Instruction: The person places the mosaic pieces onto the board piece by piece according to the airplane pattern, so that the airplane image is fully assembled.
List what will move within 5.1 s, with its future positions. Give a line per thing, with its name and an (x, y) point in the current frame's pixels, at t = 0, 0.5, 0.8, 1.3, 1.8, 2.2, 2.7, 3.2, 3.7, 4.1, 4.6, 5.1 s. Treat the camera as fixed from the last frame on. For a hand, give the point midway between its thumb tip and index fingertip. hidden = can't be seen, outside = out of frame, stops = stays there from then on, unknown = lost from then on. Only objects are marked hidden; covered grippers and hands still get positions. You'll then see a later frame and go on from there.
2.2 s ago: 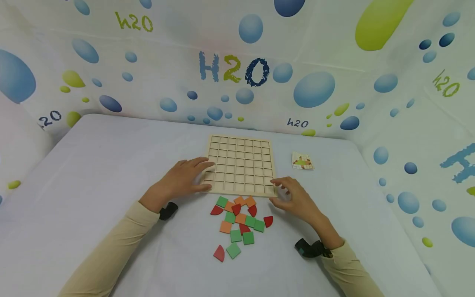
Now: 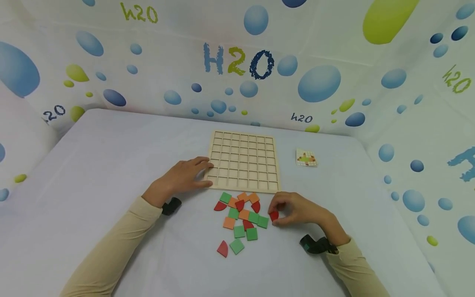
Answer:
red quarter-circle mosaic piece: (274, 216) (273, 207) (272, 198) (272, 191) (272, 182) (271, 176) (272, 171) (269, 167) stops
right hand: (266, 220) (265, 211) (264, 201) (265, 194) (265, 184) (265, 179) (264, 173) (262, 172) (263, 168) stops

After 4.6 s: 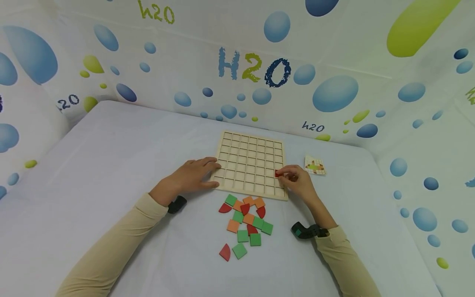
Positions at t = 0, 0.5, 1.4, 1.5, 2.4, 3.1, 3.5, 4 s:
right hand: (272, 176) (274, 176) (262, 190) (261, 192) (255, 202) stops

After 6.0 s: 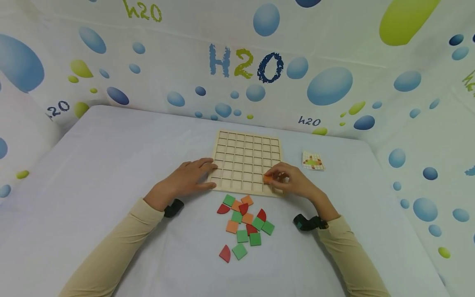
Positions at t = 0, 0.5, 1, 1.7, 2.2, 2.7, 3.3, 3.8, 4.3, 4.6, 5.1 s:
orange square mosaic piece: (267, 179) (271, 170) (276, 167) (276, 163) stops
right hand: (263, 179) (266, 170) (271, 166) (270, 164) (271, 164) (270, 165) (271, 167) (265, 174) (259, 185) (259, 191) (259, 198)

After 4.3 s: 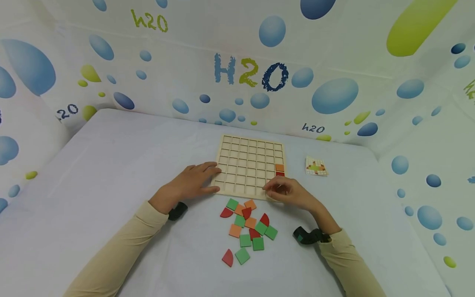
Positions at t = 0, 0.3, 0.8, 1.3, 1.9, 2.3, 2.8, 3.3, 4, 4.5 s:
red quarter-circle mosaic piece: (265, 219) (265, 219) (265, 219) (265, 219) (266, 220) (266, 221) (267, 223) (270, 221) (269, 204) (270, 194)
right hand: (261, 192) (261, 198) (260, 205) (260, 219) (261, 223) (262, 223) (262, 223) (264, 223) (261, 208) (263, 198)

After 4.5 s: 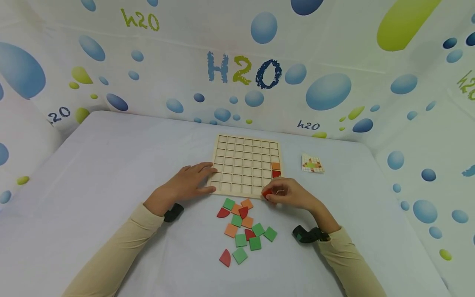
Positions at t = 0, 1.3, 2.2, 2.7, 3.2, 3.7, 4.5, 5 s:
red quarter-circle mosaic piece: (267, 193) (274, 176) (276, 168) (276, 164) (276, 160) stops
right hand: (259, 196) (266, 178) (272, 167) (273, 163) (272, 159) stops

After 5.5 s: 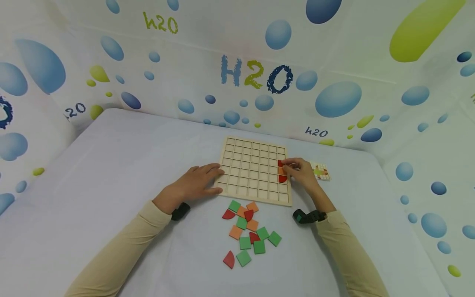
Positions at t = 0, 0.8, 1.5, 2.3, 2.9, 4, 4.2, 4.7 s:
right hand: (277, 165) (279, 173) (279, 179) (276, 180) (267, 186) (254, 199) (252, 203) (248, 210)

